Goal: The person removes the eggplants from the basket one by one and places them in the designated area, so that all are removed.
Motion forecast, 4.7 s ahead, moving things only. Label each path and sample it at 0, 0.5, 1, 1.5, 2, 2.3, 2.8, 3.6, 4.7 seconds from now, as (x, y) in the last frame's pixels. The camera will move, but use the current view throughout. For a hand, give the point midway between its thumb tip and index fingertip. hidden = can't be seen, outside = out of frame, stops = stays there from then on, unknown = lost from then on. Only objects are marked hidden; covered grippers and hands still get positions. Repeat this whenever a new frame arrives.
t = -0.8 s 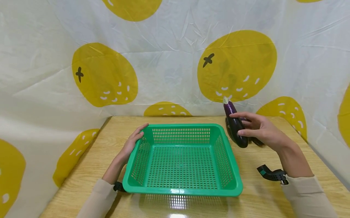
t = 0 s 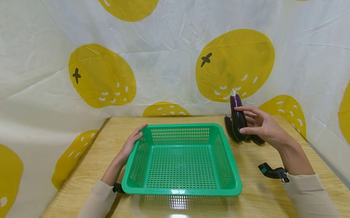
dark purple eggplant: (238, 116) (245, 112) (250, 110) (256, 108) (270, 105) (277, 106) (285, 109) (285, 123) (281, 129)
right hand: (242, 120) (248, 116) (254, 115) (262, 114) (280, 109) (283, 111) (292, 113) (300, 128) (300, 135)

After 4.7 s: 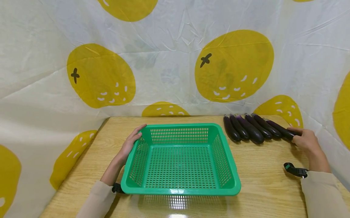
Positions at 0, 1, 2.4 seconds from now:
right hand: (298, 135) (297, 133) (286, 118)

